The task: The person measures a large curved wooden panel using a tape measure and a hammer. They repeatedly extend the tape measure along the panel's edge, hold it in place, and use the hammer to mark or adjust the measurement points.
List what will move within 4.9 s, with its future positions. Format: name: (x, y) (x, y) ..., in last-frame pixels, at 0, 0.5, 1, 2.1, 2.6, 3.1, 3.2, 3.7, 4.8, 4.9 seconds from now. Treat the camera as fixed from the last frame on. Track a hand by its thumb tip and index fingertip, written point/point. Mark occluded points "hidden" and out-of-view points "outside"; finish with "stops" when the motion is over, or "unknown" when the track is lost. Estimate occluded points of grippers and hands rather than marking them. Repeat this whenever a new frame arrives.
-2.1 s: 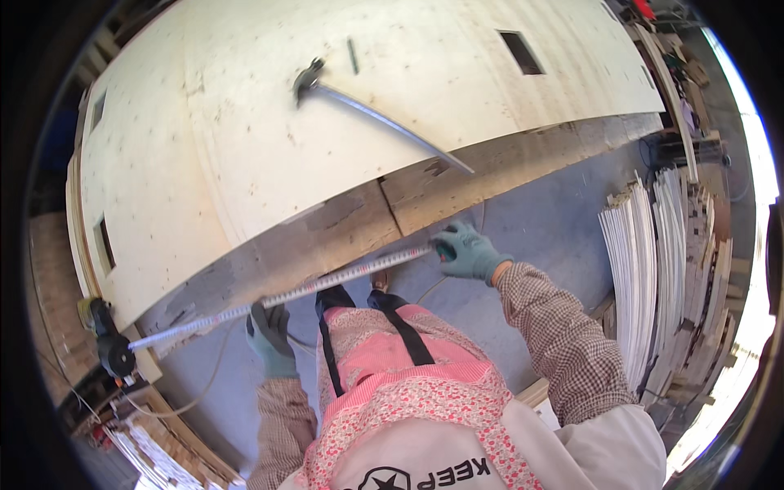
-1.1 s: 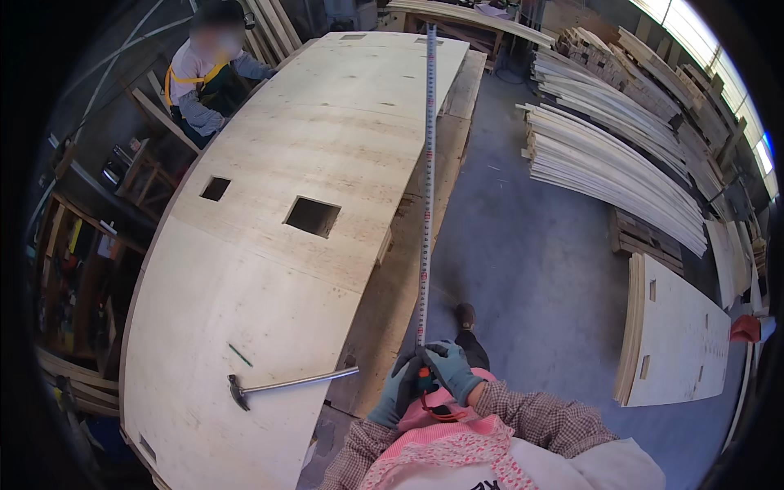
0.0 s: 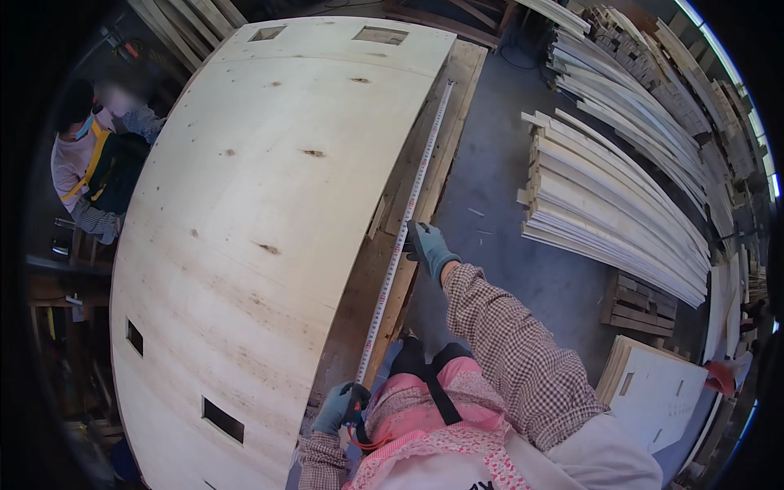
tape measure with black and orange case: (356, 401) (354, 346) (347, 335) (342, 332) (343, 345) hidden hidden hidden (345, 331) (344, 332)
claw hammer with steel handle: outside outside outside outside outside outside outside outside (441, 139) (454, 150)
left hand: (361, 387)/(367, 395) (349, 352)/(351, 353) (345, 348)/(346, 350) (332, 352)/(332, 356) (347, 345)/(339, 338) (337, 311)/(323, 306) (326, 313)/(313, 308) (285, 336)/(275, 333) (345, 328)/(330, 326) (343, 329)/(329, 328)
right hand: (410, 226)/(405, 227) (406, 190)/(406, 191) (405, 187)/(404, 189) (400, 204)/(384, 173) (410, 200)/(391, 185) (278, 431)/(257, 431) (275, 467)/(256, 468) outside (490, 178)/(484, 196) (504, 195)/(497, 213)

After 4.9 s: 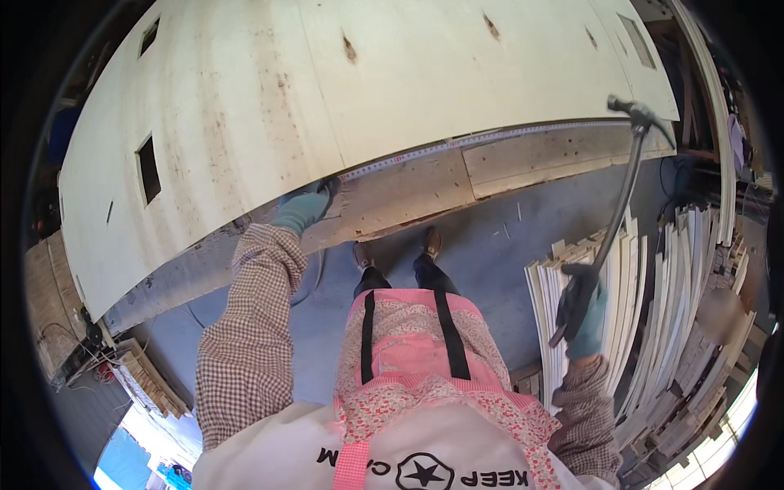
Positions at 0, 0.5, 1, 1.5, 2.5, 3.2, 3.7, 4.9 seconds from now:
tape measure with black and orange case: (328, 187) (304, 189) (298, 193) (300, 193) (300, 194) (313, 194) (327, 343) (150, 295)
claw hammer with steel handle: (624, 200) (551, 212) (548, 189) (540, 184) (532, 188) (604, 198) (422, 33) (430, 103)
left hand: (330, 184)/(320, 170) (303, 195)/(298, 189) (299, 196)/(293, 193) (298, 196)/(293, 192) (300, 194)/(294, 193) (316, 202)/(305, 202) (330, 346)/(327, 340) (159, 289)/(160, 285)
right hand: (589, 265)/(565, 266) (548, 252)/(522, 249) (554, 219)/(526, 222) (550, 213)/(522, 220) (544, 217)/(515, 226) (581, 278)/(561, 266) (455, 79)/(455, 50) (349, 177)/(355, 179)

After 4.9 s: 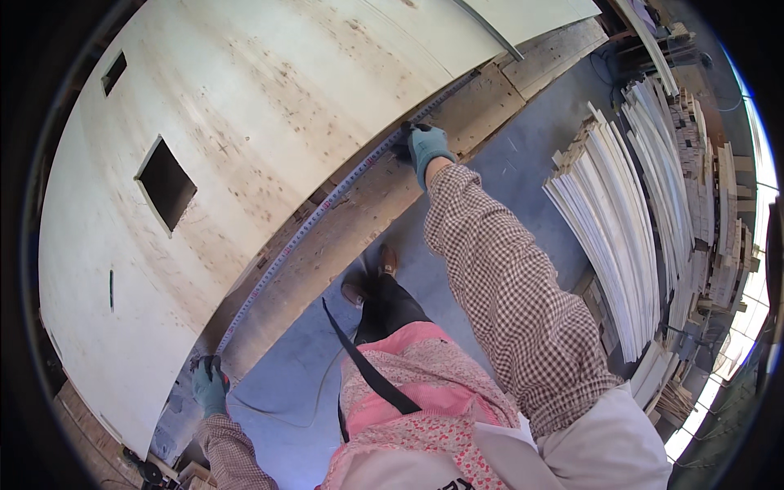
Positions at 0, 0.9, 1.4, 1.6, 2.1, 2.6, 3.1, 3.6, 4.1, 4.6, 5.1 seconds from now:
tape measure with black and orange case: (209, 365) (208, 345) (209, 342) (208, 346) (207, 344) (207, 340) (207, 342) (208, 342) (209, 342) (208, 340) (224, 370)
left hand: (211, 366)/(210, 361) (206, 347)/(202, 340) (205, 351)/(200, 339) (207, 352)/(201, 340) (209, 344)/(201, 334) (208, 342)/(201, 334) (210, 342)/(200, 332) (209, 342)/(202, 331) (209, 340)/(201, 329) (209, 340)/(200, 331) (231, 367)/(228, 358)
right hand: (408, 125)/(408, 131) (416, 111)/(413, 116) (421, 112)/(416, 115) (420, 108)/(417, 115) (421, 116)/(423, 115) (427, 121)/(423, 111) (423, 125)/(417, 112) (424, 125)/(418, 113) (425, 122)/(418, 110) (431, 122)/(424, 105) (442, 130)/(434, 134)

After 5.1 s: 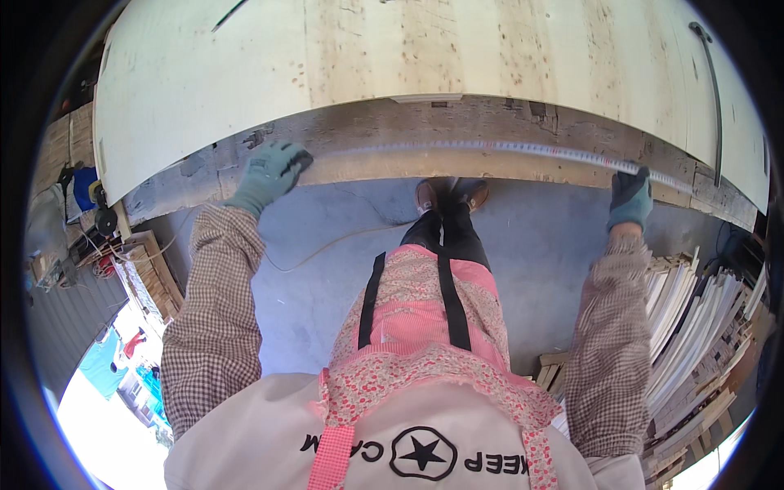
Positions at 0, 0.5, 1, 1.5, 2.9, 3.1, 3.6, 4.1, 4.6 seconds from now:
tape measure with black and orange case: (299, 160) (439, 267) (555, 209) (607, 178) (586, 131) stops
left hand: (301, 164)/(305, 153) (421, 251)/(443, 224) (311, 173)/(321, 167) (314, 126)/(322, 124) (300, 118)/(309, 116) stops
right hand: (645, 168)/(635, 162) (425, 284)/(426, 188) (559, 212)/(552, 171) (619, 177)/(619, 148) (589, 145)/(596, 120) stops

